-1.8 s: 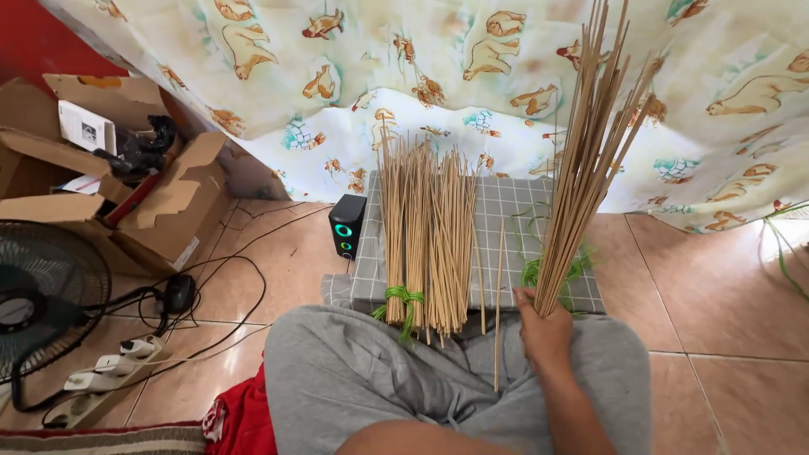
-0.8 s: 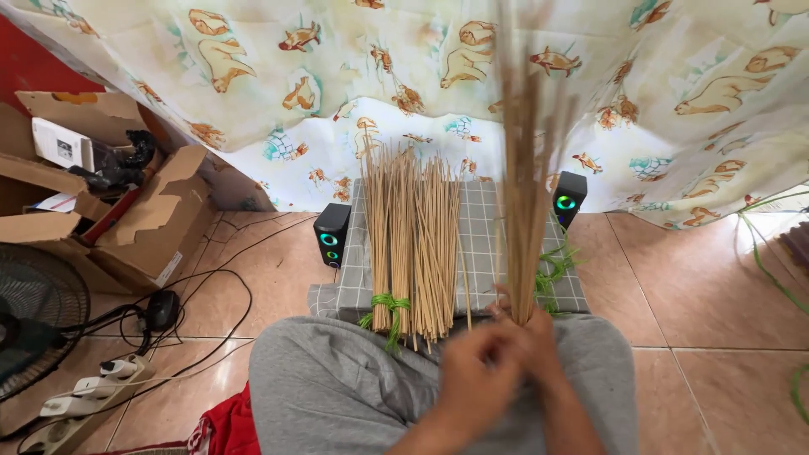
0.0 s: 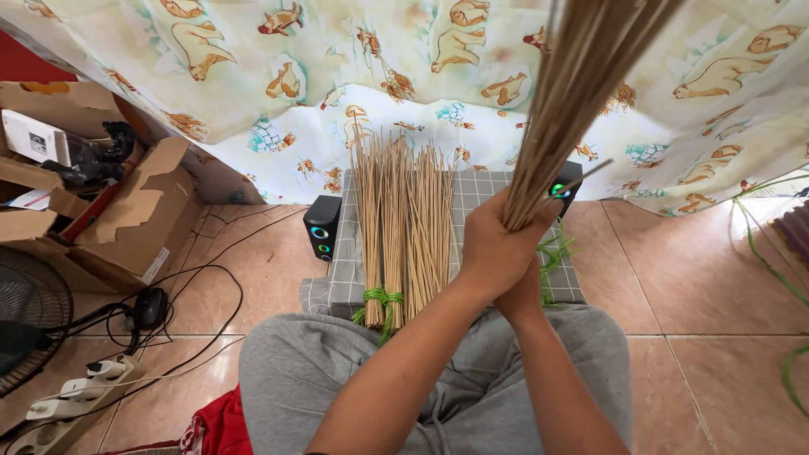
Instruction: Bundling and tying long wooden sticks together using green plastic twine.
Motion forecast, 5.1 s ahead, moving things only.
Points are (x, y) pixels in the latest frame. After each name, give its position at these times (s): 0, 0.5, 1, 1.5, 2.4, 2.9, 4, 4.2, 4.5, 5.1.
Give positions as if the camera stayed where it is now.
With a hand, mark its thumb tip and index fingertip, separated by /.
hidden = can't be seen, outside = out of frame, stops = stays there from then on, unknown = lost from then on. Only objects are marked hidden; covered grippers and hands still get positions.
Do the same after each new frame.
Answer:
bundle of long wooden sticks: (550, 139) (543, 158) (471, 213) (505, 197) (535, 151) (525, 162) (411, 217) (318, 301) (255, 317) (304, 318)
green plastic twine: (551, 259) (551, 259) (551, 259) (551, 259) (551, 259) (551, 259) (551, 259) (551, 259) (536, 273) (523, 272)
left hand: (556, 206)/(544, 218) (542, 235)/(516, 219) (451, 301)/(452, 301) (471, 269)/(461, 242) (514, 232)/(513, 226) (524, 238)/(516, 232) (469, 288)/(402, 218) (457, 346)/(470, 314) (407, 320)/(409, 317) (446, 298)/(444, 282)
right hand: (473, 250)/(478, 230) (480, 248)/(482, 244) (470, 299)/(479, 301) (466, 319)/(464, 305) (464, 303)/(468, 285) (473, 311)/(479, 290) (494, 322)/(498, 278) (471, 359)/(467, 343) (500, 304)/(503, 283) (523, 268)/(509, 256)

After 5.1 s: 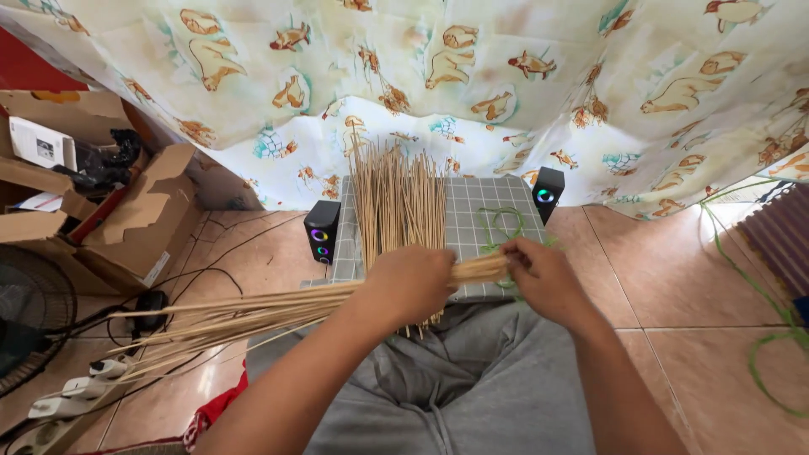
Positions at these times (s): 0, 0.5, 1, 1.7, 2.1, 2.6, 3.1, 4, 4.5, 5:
bundle of long wooden sticks: (316, 303) (375, 293) (348, 299) (345, 300) (272, 278) (267, 297) (286, 295) (263, 288) (262, 312) (274, 314)
green plastic twine: (512, 263) (558, 263) (565, 221) (516, 244) (487, 291) (467, 274) (493, 312) (468, 325) (450, 321) (448, 325)
left hand: (444, 284)/(441, 271) (489, 281)/(490, 282) (485, 306)/(477, 291) (497, 302)/(491, 283) (438, 256)/(433, 261) (432, 273)/(437, 276) (451, 302)/(452, 302) (432, 306)/(428, 321) (416, 308)/(417, 315) (416, 315)/(418, 310)
right hand: (512, 261)/(499, 251) (585, 274)/(563, 253) (558, 235)/(549, 232) (526, 271)/(483, 254) (519, 347)/(516, 329) (470, 349)/(461, 352) (486, 316)/(478, 310) (481, 394)/(481, 396) (478, 409)/(472, 400) (464, 423)/(456, 412)

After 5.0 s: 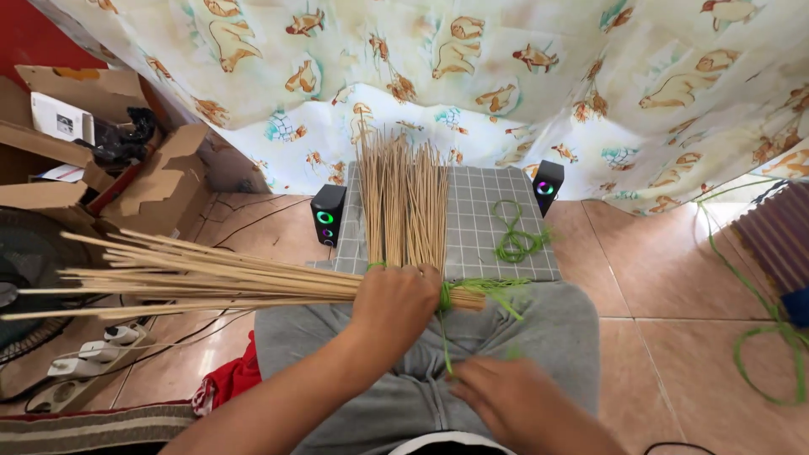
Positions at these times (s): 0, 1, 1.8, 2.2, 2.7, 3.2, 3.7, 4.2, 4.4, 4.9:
bundle of long wooden sticks: (284, 284) (318, 328) (436, 361) (438, 362) (439, 390) (439, 392) (447, 375) (441, 376) (440, 363) (443, 364)
green plastic twine: (446, 300) (474, 297) (489, 254) (482, 278) (494, 281) (508, 270) (492, 272) (485, 271) (490, 277) (500, 284)
left hand: (416, 290)/(418, 286) (466, 317)/(453, 289) (477, 259)/(482, 279) (438, 255)/(460, 274) (495, 290)/(489, 298) (494, 285)/(520, 273) (482, 276)/(501, 257) (484, 278)/(492, 248) (469, 282)/(475, 260) (479, 282)/(501, 278)
right hand: (458, 384)/(451, 376) (466, 300)/(463, 305) (508, 268)/(489, 282) (558, 254)/(496, 255) (508, 266)/(480, 261) (501, 251)/(483, 268) (528, 261)/(540, 232) (496, 272)/(484, 269) (497, 272)/(493, 267) (486, 280)/(482, 270)

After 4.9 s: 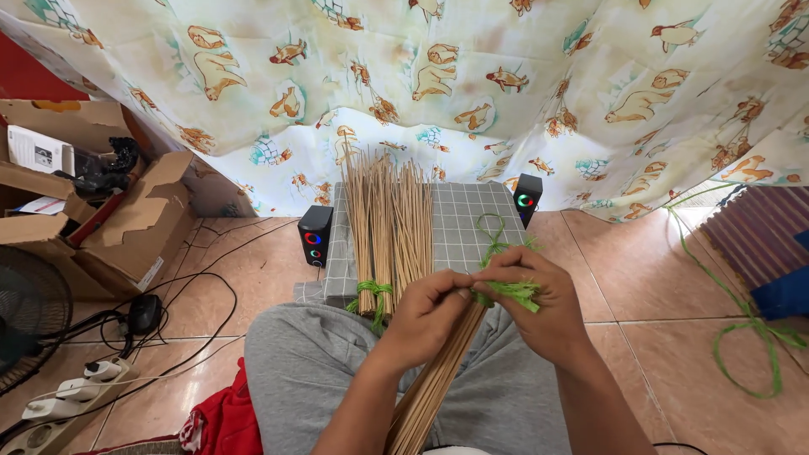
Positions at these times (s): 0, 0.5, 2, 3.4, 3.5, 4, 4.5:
bundle of long wooden sticks: (436, 373) (437, 378) (434, 373) (406, 346) (360, 326) (465, 232) (406, 235)
green plastic twine: (488, 292) (488, 300) (475, 288) (488, 283) (494, 304) (494, 320) (413, 321)
left hand: (468, 291)/(488, 287) (479, 294)/(486, 282) (459, 288)/(468, 294) (445, 345)/(452, 329) (419, 328)/(434, 320) (407, 262)/(396, 226) (395, 290)/(385, 280)
right hand: (475, 289)/(470, 279) (464, 298)/(461, 287) (471, 300)/(471, 287) (528, 289)/(534, 273) (520, 302)/(522, 259) (480, 315)/(483, 297) (422, 317)/(426, 282)

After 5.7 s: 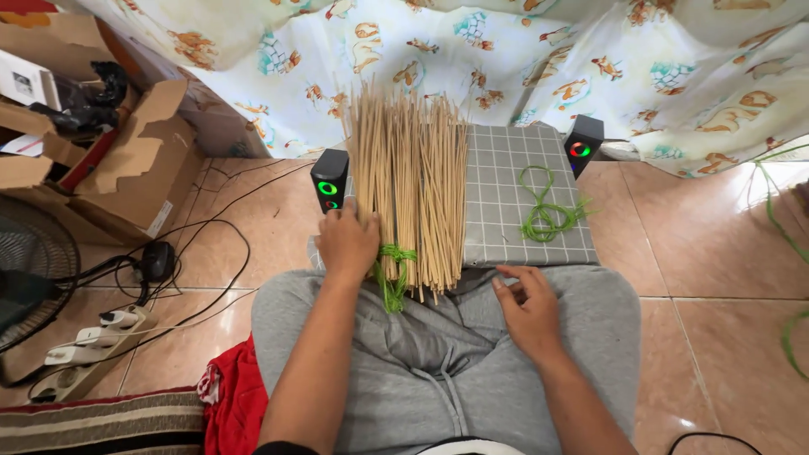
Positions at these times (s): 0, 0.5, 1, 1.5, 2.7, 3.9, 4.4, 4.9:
bundle of long wooden sticks: (441, 202) (441, 202) (441, 197) (448, 209) (453, 211) (446, 112) (473, 110) (470, 111)
green plastic twine: hidden hidden (352, 231) hidden (363, 247) stops
left hand: (374, 220)/(353, 206) (378, 218)/(363, 207) (423, 243)/(403, 207) (417, 247)/(402, 210) (428, 245)/(403, 206) (472, 180)/(466, 173) (493, 179)/(487, 183) (486, 175)/(477, 193)
right hand: (497, 279)/(498, 268) (454, 262)/(487, 240) (428, 257)/(463, 226) (453, 252)/(493, 230) (438, 265)/(468, 229) (467, 264)/(475, 246) (449, 264)/(462, 241) (465, 266)/(482, 225)

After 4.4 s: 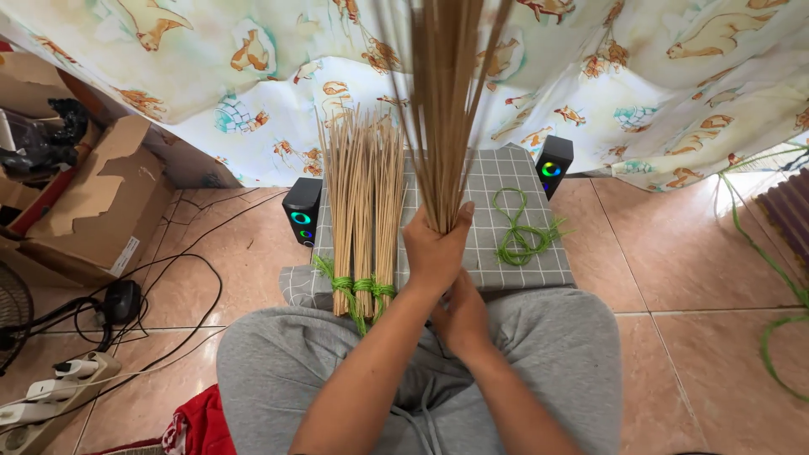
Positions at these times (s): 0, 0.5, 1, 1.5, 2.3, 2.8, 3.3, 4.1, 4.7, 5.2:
bundle of long wooden sticks: (442, 139) (439, 141) (474, 144) (448, 148) (385, 155) (380, 155) (427, 185) (389, 155) (387, 180) (535, 263)
green plastic twine: (522, 239) (522, 239) (521, 234) (524, 234) (649, 245) (642, 242) (539, 218) (468, 235) (433, 176) (86, 150)
left hand: (465, 207)/(460, 211) (458, 203)/(450, 221) (463, 222)/(459, 234) (455, 221)/(453, 229) (441, 217)/(444, 215) (432, 208)/(442, 202) (467, 244)/(476, 247) (467, 244)/(466, 262) (432, 189)/(436, 178) outside/(55, 146)
right hand: (428, 291)/(440, 266) (444, 293)/(459, 251) (504, 254)/(512, 247) (519, 247)/(522, 243) (626, 252)/(656, 237) (616, 256)/(634, 244) (533, 237)/(534, 237) (438, 317)/(465, 257) (466, 337)/(489, 257) (647, 357)/(647, 336)

